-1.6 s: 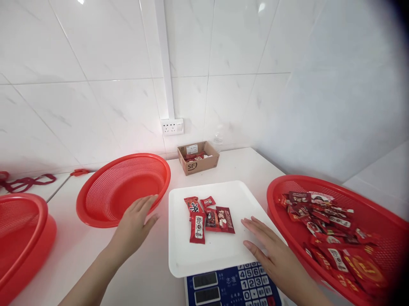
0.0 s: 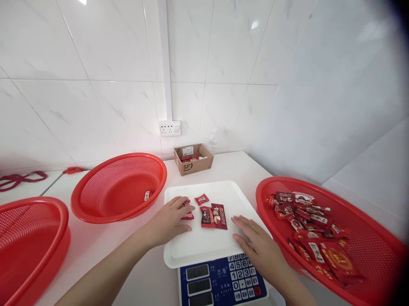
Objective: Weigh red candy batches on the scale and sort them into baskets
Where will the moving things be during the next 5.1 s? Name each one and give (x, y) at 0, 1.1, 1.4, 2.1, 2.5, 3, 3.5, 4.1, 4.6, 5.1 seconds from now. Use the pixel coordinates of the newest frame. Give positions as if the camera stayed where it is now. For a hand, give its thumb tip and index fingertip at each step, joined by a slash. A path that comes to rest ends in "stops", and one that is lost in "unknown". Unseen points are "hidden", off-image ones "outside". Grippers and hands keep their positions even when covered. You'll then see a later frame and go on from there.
red candy with bold black characters: (187, 211) (137, 202) stops
red and black candy: (207, 217) (207, 217) (207, 217) (207, 217) (207, 216) (195, 205) (139, 189) stops
dark red candy packet with white picture: (219, 216) (219, 216) (219, 216) (219, 216) (219, 216) (219, 216) (219, 216) (213, 205) (214, 229) (208, 236)
left hand: (188, 225)/(194, 210) (198, 210)/(209, 202) (191, 204)/(200, 204) (151, 181)/(155, 179) (210, 225)/(213, 207) (193, 205)/(197, 203) (182, 199)/(183, 187) (212, 204)/(216, 200) (215, 223)/(212, 221) (207, 226)/(204, 243)
right hand: (235, 234)/(230, 219) (236, 233)/(230, 219) (235, 234)/(231, 220) (236, 234)/(230, 219) (236, 234)/(231, 219) (236, 233)/(230, 219) (236, 233)/(230, 220) (237, 233)/(230, 219) (218, 224)/(217, 236) (210, 227)/(220, 247)

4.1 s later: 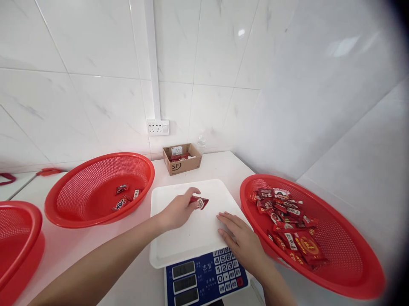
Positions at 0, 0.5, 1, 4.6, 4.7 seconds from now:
dark red candy packet with white picture: (199, 202) (198, 225) (194, 232) (138, 182) (138, 182)
left hand: (198, 202)/(202, 198) (199, 219)/(197, 218) (192, 223)/(189, 240) unknown
right hand: (221, 228)/(216, 216) (202, 220)/(202, 233) (195, 223)/(205, 243) (262, 198)/(262, 196) (265, 192)/(265, 190)

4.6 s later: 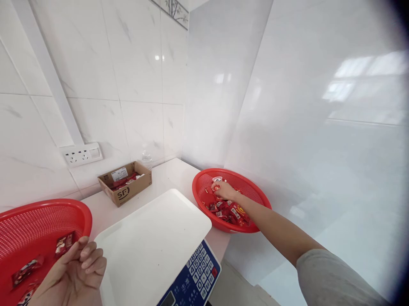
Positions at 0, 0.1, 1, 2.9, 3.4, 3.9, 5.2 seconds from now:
dark red candy packet with white picture: (216, 186) (215, 183) (176, 221) (162, 224) stops
red candy with white label: hidden hidden hidden (228, 207) (190, 225) (176, 235) (170, 236)
right hand: (209, 191)/(209, 189) (210, 186)/(209, 184) (175, 216)/(168, 209) (230, 208)/(232, 212) (191, 225)/(189, 230) (184, 229)/(177, 218) (211, 208)/(208, 196)

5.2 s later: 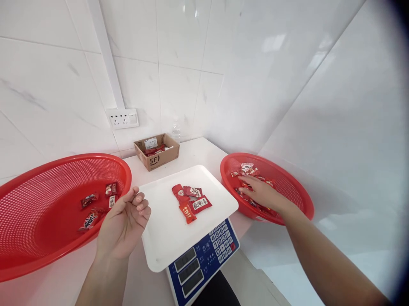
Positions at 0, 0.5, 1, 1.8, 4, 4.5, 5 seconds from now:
red and black candy: hidden hidden hidden (250, 180) (189, 196) stops
red candy with white lettering: hidden hidden hidden hidden (248, 199) (245, 195) (232, 193)

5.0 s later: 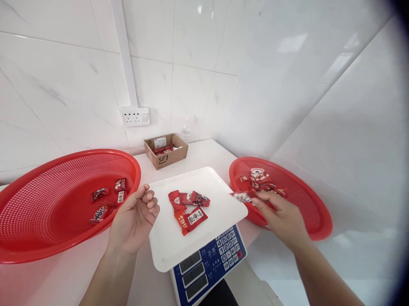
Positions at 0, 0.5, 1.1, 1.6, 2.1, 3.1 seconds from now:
red candy with white lettering: (242, 197) (204, 208) (204, 208) (211, 207) (205, 203) hidden
left hand: (145, 191)/(146, 189) (146, 191)/(146, 189) (148, 192)/(149, 190) (147, 191)/(148, 189) (147, 191)/(147, 188) (243, 252)/(236, 216)
right hand: (254, 197)/(253, 196) (219, 218)/(212, 215) (210, 219)/(203, 210) (211, 206)/(204, 198) (203, 206)/(198, 197) (257, 210)/(249, 204)

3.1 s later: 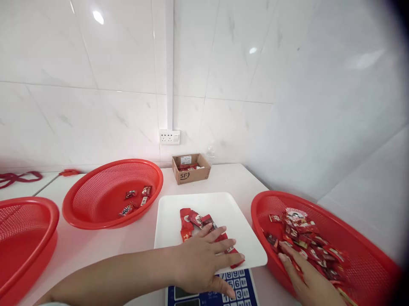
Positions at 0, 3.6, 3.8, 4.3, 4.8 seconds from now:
red candy with white label: (196, 240) (196, 240) (196, 240) (203, 232) (185, 201)
left hand: (239, 298)/(244, 255) (139, 236)/(146, 222) (177, 237)/(179, 219) (202, 242)/(201, 211) (182, 204)/(184, 198)

